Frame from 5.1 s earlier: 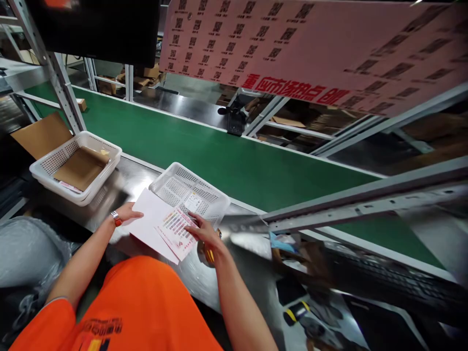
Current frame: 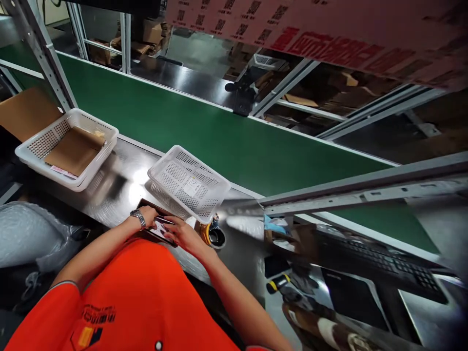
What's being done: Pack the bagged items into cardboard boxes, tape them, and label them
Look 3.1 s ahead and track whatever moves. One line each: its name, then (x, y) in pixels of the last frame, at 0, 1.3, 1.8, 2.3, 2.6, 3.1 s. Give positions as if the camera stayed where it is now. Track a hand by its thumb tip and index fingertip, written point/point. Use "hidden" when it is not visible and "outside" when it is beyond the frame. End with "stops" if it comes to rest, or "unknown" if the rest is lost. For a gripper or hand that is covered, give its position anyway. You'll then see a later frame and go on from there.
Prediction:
pink and white printed leaflets: (160, 227) (150, 226) hidden hidden hidden hidden
left hand: (157, 228)/(156, 224) (151, 237)/(142, 214) (154, 221)/(136, 195) (150, 218)/(144, 202) (149, 218)/(144, 202) unknown
right hand: (163, 234)/(158, 229) (158, 222)/(164, 217) (172, 221)/(171, 217) (164, 225)/(172, 217) (169, 227)/(177, 219) (201, 227)/(214, 223)

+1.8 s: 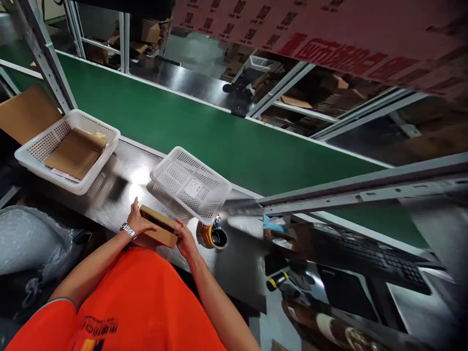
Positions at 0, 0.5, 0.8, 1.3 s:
left hand: (157, 224)/(138, 197) (152, 220)/(146, 204) (151, 220)/(146, 204) unknown
right hand: (175, 223)/(174, 219) (167, 227)/(175, 218) (172, 229)/(179, 221) (204, 229)/(216, 224)

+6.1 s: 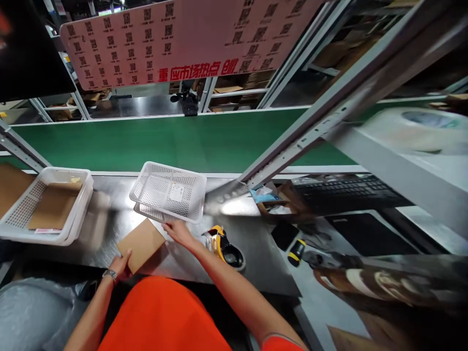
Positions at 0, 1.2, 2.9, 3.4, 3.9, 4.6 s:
small brown cardboard box: (142, 246) (140, 235) stops
white shipping label: (176, 193) (179, 200) (159, 248) (196, 277) (248, 326) outside
left hand: (134, 246)/(135, 265) (167, 238)/(167, 258) (174, 263)/(172, 261) (206, 289)/(201, 283) (249, 334)/(236, 322) outside
right hand: (163, 224)/(164, 230) (181, 212)/(177, 206) (171, 275)/(173, 273) (210, 309)/(204, 300) outside/(243, 343) outside

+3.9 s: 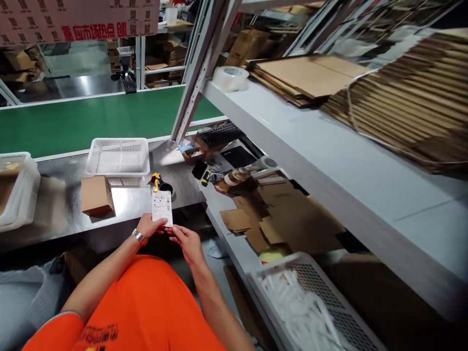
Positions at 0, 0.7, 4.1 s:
white shipping label: (162, 208) (190, 229) (87, 190)
left hand: (170, 220)/(166, 219) (191, 239)/(186, 239) (92, 202)/(93, 200)
right hand: (171, 226)/(168, 226) (196, 246)/(189, 246) (103, 198)/(107, 201)

